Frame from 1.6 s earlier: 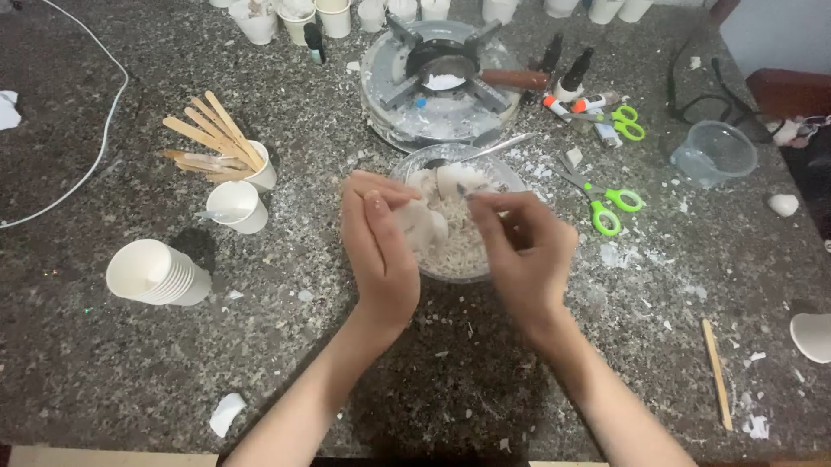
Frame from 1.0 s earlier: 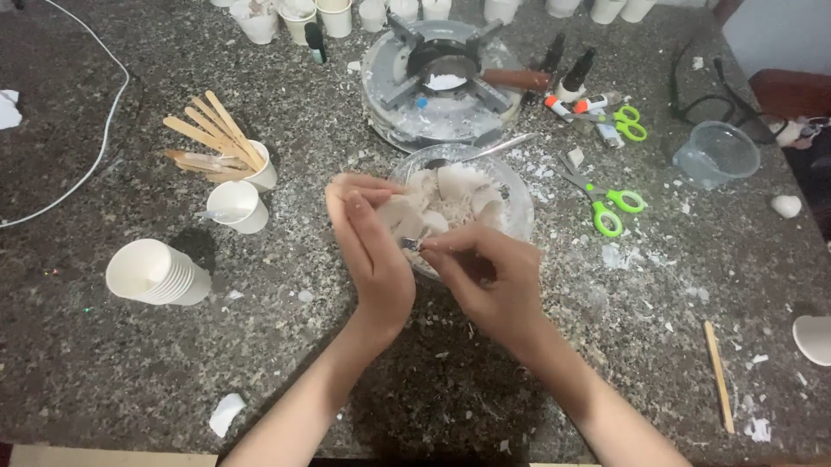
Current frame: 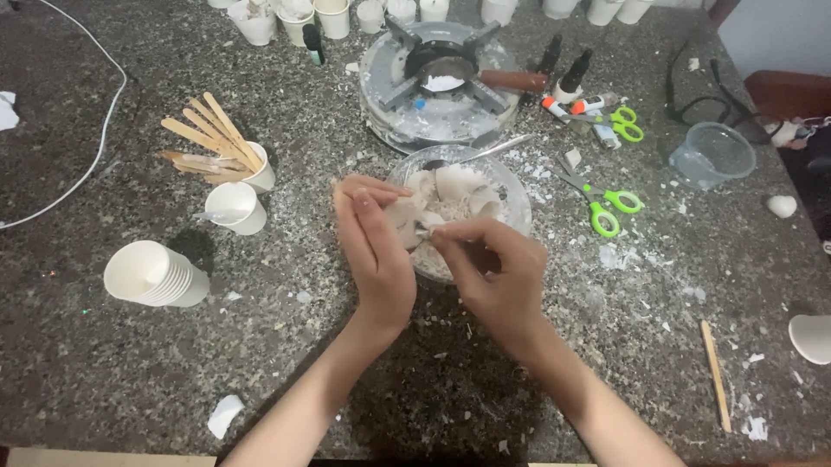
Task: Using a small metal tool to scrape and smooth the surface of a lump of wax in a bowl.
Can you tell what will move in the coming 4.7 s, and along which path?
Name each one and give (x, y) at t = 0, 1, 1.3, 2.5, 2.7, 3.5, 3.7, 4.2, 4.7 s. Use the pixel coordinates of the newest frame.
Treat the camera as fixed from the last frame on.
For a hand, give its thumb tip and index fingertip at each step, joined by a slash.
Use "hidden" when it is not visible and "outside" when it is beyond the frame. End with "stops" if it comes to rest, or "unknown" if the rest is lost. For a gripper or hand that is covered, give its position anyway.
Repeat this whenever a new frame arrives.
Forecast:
lump of pale wax: (404, 221) (418, 197) (421, 205) stops
small metal blade: (423, 233) (436, 217) (449, 206) (435, 214) (468, 184) (442, 210) (469, 189) (437, 213) (442, 209)
left hand: (358, 191)/(396, 206) (404, 180)/(423, 173) (407, 192)/(427, 181) (403, 195)/(419, 181) (404, 192)/(425, 178) (407, 192)/(422, 179) (414, 196)/(432, 182) (404, 195)/(421, 179) (409, 194)/(427, 181)
right hand: (430, 234)/(433, 235) (447, 224)/(446, 219) (459, 215)/(456, 214) (443, 220)/(444, 219) (483, 193)/(483, 188) (458, 215)/(457, 217) (483, 201)/(479, 200) (450, 218)/(446, 218) (456, 214)/(454, 215)

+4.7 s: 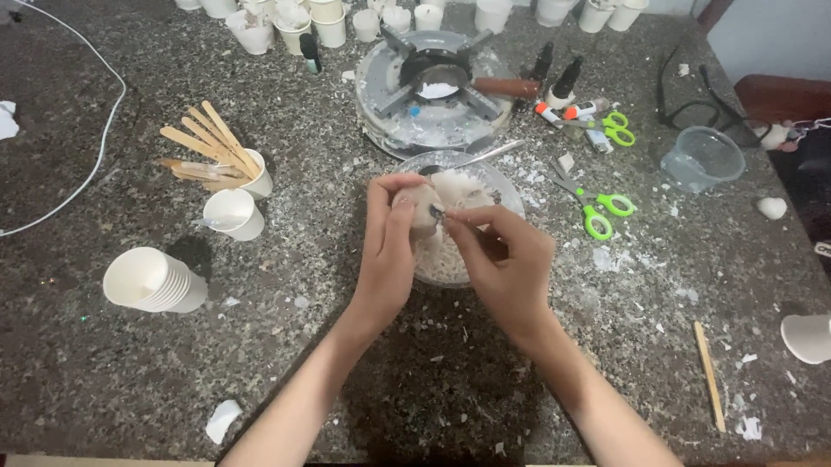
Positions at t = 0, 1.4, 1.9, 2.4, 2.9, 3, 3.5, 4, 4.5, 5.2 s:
small metal blade: (436, 213) (434, 219) (439, 212) (432, 220) (426, 226) (426, 225) (430, 219) (438, 208) (465, 187) (425, 225)
left hand: (404, 198)/(422, 185) (402, 200)/(416, 184) (406, 202)/(422, 188) (402, 198)/(414, 183) (394, 198)/(402, 184) (395, 197)/(403, 184) (400, 199)/(410, 182) (404, 200)/(418, 186) (414, 203)/(429, 193) (392, 199)/(400, 186)
right hand: (450, 217)/(448, 219) (444, 224)/(444, 223) (450, 217)/(452, 218) (441, 225)/(443, 227) (436, 230)/(437, 229) (435, 230)/(438, 227) (438, 223)/(440, 224) (449, 215)/(450, 214) (479, 197)/(477, 198) (436, 231)/(436, 232)

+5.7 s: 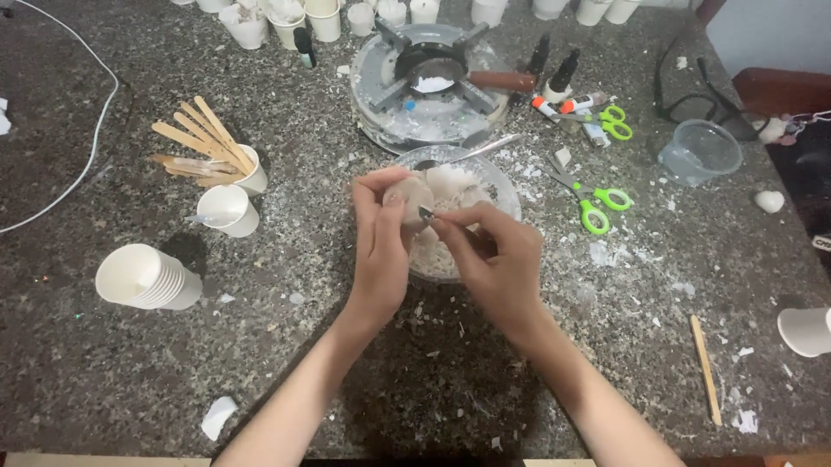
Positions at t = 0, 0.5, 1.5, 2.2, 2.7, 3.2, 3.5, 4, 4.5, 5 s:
lump of pale wax: (412, 202) (428, 209) (414, 203) (417, 205) (414, 202) (417, 204) (419, 205) (422, 206) (408, 203) (430, 215)
small metal blade: (426, 213) (468, 180) (427, 216) (435, 208) (431, 215) (434, 212) (437, 209) (442, 207) (427, 222) (476, 182)
left hand: (397, 195)/(404, 183) (411, 198)/(422, 182) (395, 196)/(407, 183) (402, 196)/(415, 191) (398, 190)/(412, 183) (402, 195)/(415, 185) (402, 196)/(417, 186) (406, 195)/(418, 190) (392, 191)/(402, 180) (409, 201)/(424, 190)
right hand: (430, 221)/(435, 220) (483, 191)/(484, 187) (441, 222)/(441, 224) (449, 212)/(450, 217) (442, 223)/(444, 224) (446, 217)/(444, 219) (450, 213)/(451, 218) (454, 212)/(454, 215) (438, 227)/(440, 226) (487, 194)/(485, 192)

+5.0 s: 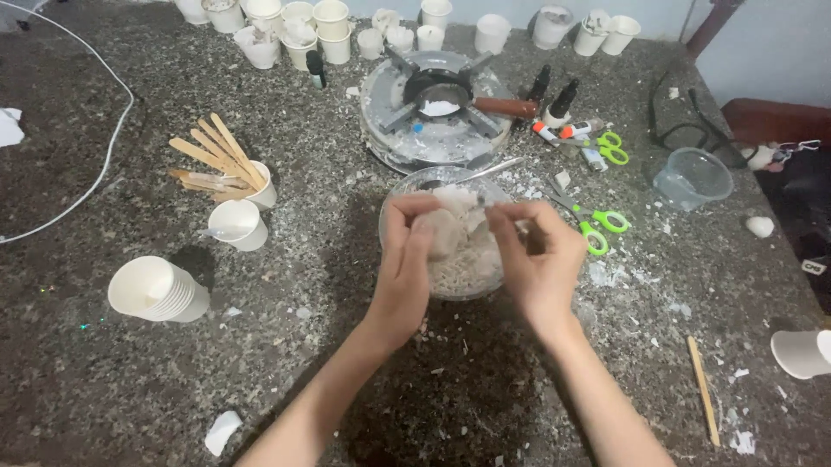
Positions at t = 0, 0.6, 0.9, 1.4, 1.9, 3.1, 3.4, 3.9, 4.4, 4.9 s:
lump of pale wax: (439, 233) (426, 221) (421, 220) (422, 220) (436, 229) (429, 224) (416, 217) stops
small metal blade: (482, 202) (442, 232) (438, 241) (437, 241) (467, 215) (453, 219) (433, 240) (439, 233) (475, 204) (472, 209)
left hand: (419, 219)/(433, 209) (409, 211)/(420, 203) (403, 211)/(416, 202) (402, 210)/(415, 203) (431, 220)/(438, 209) (416, 214)/(428, 206) (400, 210)/(411, 202) (412, 212)/(421, 206) (431, 208)/(418, 195) (413, 203)/(428, 201)
right hand: (492, 213)/(490, 212) (452, 241)/(457, 238) (448, 243)/(450, 244) (447, 241)/(449, 242) (474, 219)/(479, 220) (464, 226)/(466, 228) (442, 247)/(447, 250) (447, 240)/(453, 237) (483, 216)/(482, 212) (483, 219)/(483, 214)

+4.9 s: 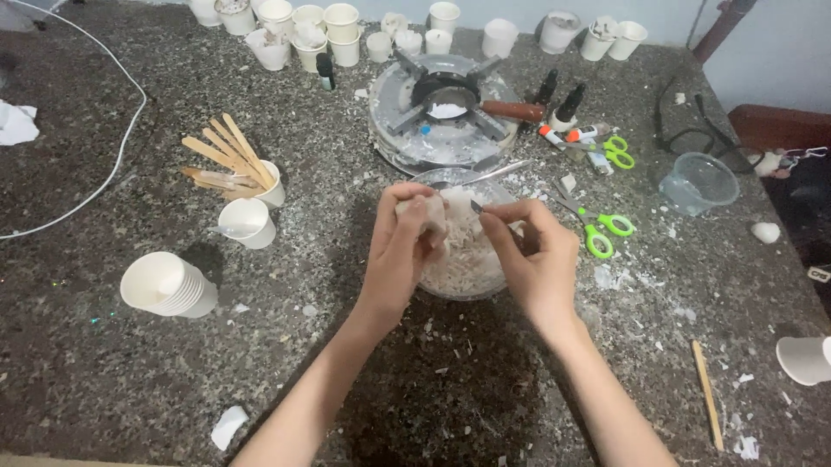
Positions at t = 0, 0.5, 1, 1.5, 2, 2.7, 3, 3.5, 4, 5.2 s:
small metal blade: (475, 206) (445, 232) (457, 226) (453, 225) (447, 228) (454, 223) (437, 238) (449, 225) (445, 229) (448, 222)
left hand: (417, 199)/(432, 197) (410, 208)/(425, 194) (422, 225)/(432, 198) (421, 224)/(432, 202) (421, 223)/(431, 197) (423, 225)/(437, 200) (418, 222)/(431, 194) stops
right hand: (486, 216)/(486, 212) (453, 241)/(451, 233) (465, 231)/(461, 236) (460, 231)/(457, 233) (460, 236)/(461, 235) (463, 231)/(463, 228) (446, 242)/(448, 239) (462, 233)/(462, 233) stops

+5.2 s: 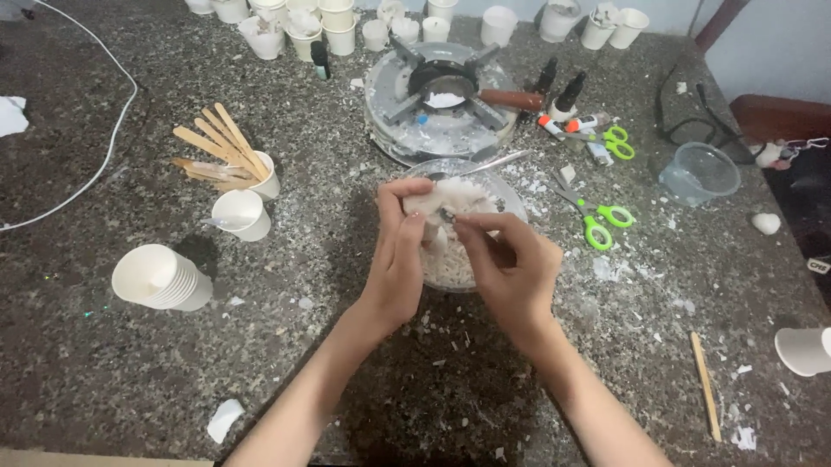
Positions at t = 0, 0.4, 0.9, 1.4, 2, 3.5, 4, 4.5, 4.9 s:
small metal blade: (447, 215) (481, 190) (433, 234) (435, 233) (461, 209) (440, 228) (494, 187) (474, 196) (442, 224)
left hand: (417, 214)/(433, 193) (409, 208)/(432, 195) (415, 211)/(427, 191) (412, 211)/(424, 194) (413, 209)/(434, 200) (413, 207)/(426, 193) (414, 208)/(433, 197) (450, 217)/(421, 187) (449, 221)/(441, 180)
right hand: (458, 222)/(459, 222) (494, 200)/(492, 194) (446, 242)/(444, 234) (448, 235)/(445, 230) (472, 214)/(469, 212) (450, 234)/(448, 231) (507, 196)/(505, 193) (485, 207)/(481, 197) (457, 230)/(452, 223)

